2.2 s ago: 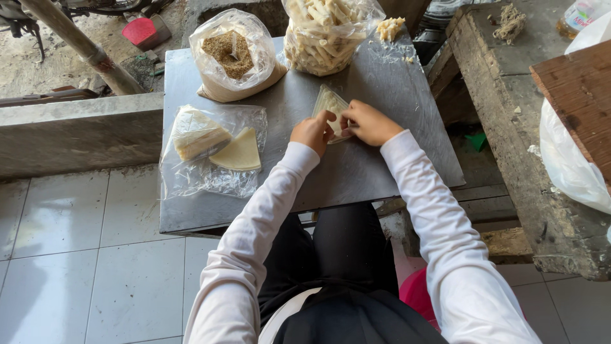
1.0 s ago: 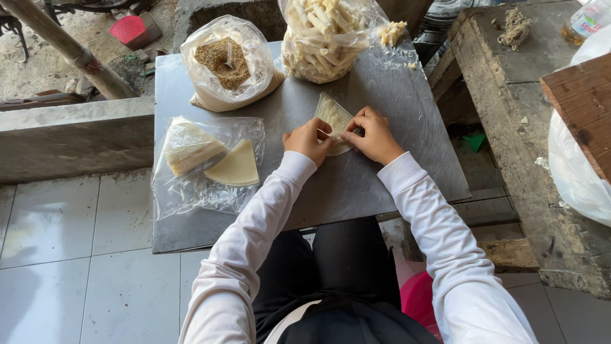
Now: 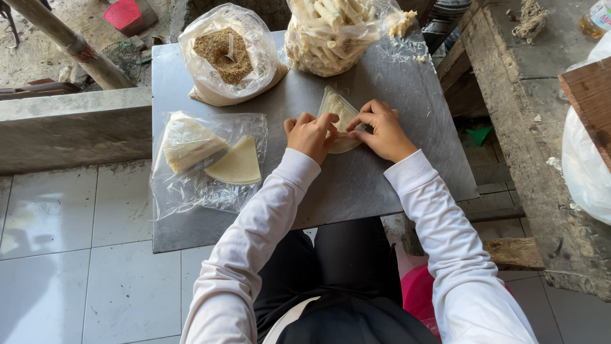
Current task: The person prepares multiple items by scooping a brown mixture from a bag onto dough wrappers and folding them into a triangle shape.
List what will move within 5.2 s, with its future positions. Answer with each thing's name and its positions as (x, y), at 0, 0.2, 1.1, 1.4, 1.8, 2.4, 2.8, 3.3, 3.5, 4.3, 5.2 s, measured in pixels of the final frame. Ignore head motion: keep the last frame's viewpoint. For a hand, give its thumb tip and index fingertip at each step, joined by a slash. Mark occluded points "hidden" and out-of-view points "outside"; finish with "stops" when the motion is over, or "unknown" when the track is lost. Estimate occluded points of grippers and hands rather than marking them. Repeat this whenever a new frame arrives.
small clear plastic spoon: (230, 46) (230, 46) (230, 46) (230, 46) (230, 46) (230, 46) (226, 51) (251, 52) (251, 48) (358, 102) (370, 128)
triangular dough wrapper: hidden hidden hidden hidden hidden (304, 121) (304, 121) (304, 121) (304, 121) (304, 121) (336, 124)
left hand: (334, 138)/(335, 120) (334, 134)/(335, 120) (334, 135)/(326, 117) (330, 131)/(325, 107) (328, 125)/(326, 104) (326, 143)/(323, 121) (329, 144)/(329, 138) (331, 148)/(331, 138) (331, 148)/(331, 139) (326, 144)/(322, 115) (326, 141)/(320, 115)
right hand: (349, 135)/(351, 128) (349, 135)/(352, 129) (346, 131)/(352, 124) (340, 112)/(351, 109) (337, 123)/(339, 117) (245, 33)/(260, 11) (222, 35)/(229, 39) (261, 32)/(258, 41) (276, 30)/(270, 38) (394, 90)/(385, 94) (387, 122)/(381, 126)

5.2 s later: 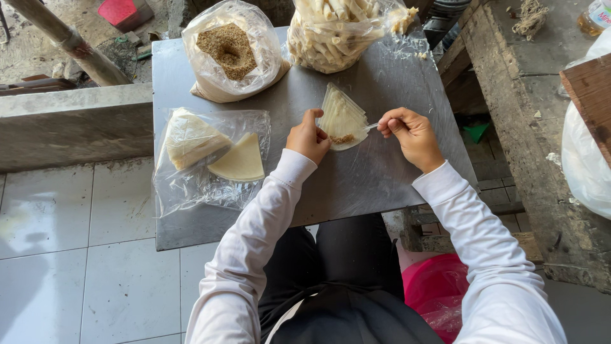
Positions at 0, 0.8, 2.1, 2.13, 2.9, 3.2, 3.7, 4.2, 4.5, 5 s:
small clear plastic spoon: (370, 126) (229, 52) (234, 46) stops
triangular dough wrapper: (342, 122) hidden (324, 120) (323, 120) (320, 126) (321, 127) (328, 123) (328, 119) (330, 123) (334, 114)
left hand: (326, 140)/(320, 113) (328, 135)/(323, 121) (338, 139)/(327, 104) (339, 139)/(328, 104) (340, 137)/(328, 101) (336, 150)/(347, 120) (340, 140)/(343, 117) (332, 131)/(333, 109) (337, 138)/(339, 115) (336, 129)/(334, 110)
right hand: (388, 120)/(382, 124) (217, 37)/(225, 32) (352, 133)/(354, 128) (351, 133)/(353, 127) (351, 140)/(346, 132) (351, 137)/(345, 133) (351, 133)/(347, 130) (346, 127)/(346, 120) (349, 133)/(351, 128) (345, 130)/(349, 125)

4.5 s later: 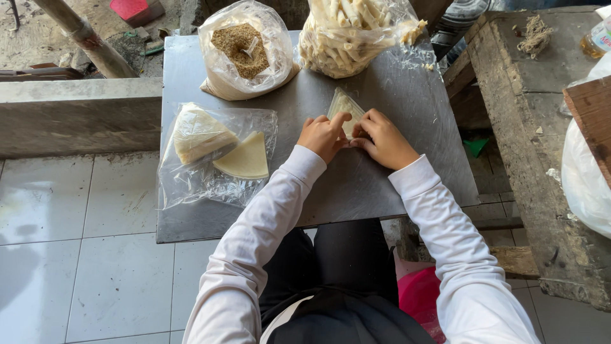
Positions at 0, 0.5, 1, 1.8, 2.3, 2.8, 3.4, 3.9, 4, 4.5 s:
triangular dough wrapper: (348, 122) (348, 119) (349, 117) (347, 114) (346, 116) (346, 116) (342, 111) (368, 16) hidden hidden
left hand: (344, 141)/(347, 119) (344, 133)/(343, 114) (347, 130)/(336, 115) (340, 123)/(343, 111) (341, 126)/(339, 110) (340, 131)/(336, 114) (336, 116)/(331, 101) (335, 141)/(320, 119) (337, 144)/(321, 120) (329, 142)/(331, 137)
right hand: (357, 138)/(359, 133) (352, 134)/(357, 129) (355, 131)/(361, 127) (353, 128)/(354, 123) (351, 123)/(354, 120) (353, 125)/(357, 119) (348, 114)/(348, 106) (389, 2)/(388, 6) outside (247, 29)/(248, 35)

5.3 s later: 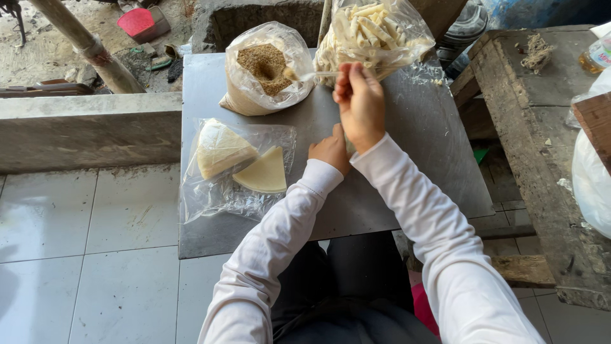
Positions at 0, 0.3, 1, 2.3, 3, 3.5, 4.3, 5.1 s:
small clear plastic spoon: (315, 75) (374, 108) (378, 142) (274, 62) stops
triangular dough wrapper: (367, 140) (367, 140) (374, 134) (363, 136) (372, 134) (371, 133) (368, 132) (366, 127)
left hand: (351, 155)/(340, 135) (343, 154)/(343, 130) (351, 149)/(346, 125) (356, 149)/(355, 124) (359, 148)/(361, 123) (361, 148)/(362, 122) (353, 144)/(362, 127) (355, 143)/(344, 126)
right hand: (357, 64)/(344, 68) (414, 97)/(402, 103) (406, 130)/(396, 137) (333, 58)/(325, 40) (373, 147)/(377, 144) (369, 150)/(369, 144) (367, 145)/(367, 140) (360, 140)/(367, 137)

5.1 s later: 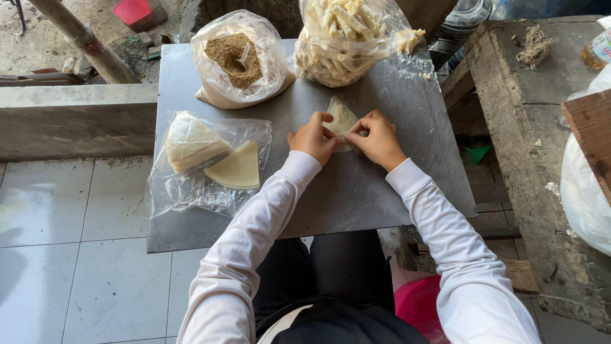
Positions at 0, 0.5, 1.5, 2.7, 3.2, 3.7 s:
left hand: (339, 140)/(328, 122) (336, 134)/(339, 119) (337, 137)/(336, 119) (336, 136)/(340, 121) (334, 121)/(330, 106) (334, 121)/(329, 105)
right hand: (345, 137)/(353, 134) (348, 135)/(351, 132) (348, 138)/(352, 131) (350, 136)/(353, 132) (341, 119)/(351, 110) (343, 121)/(345, 113)

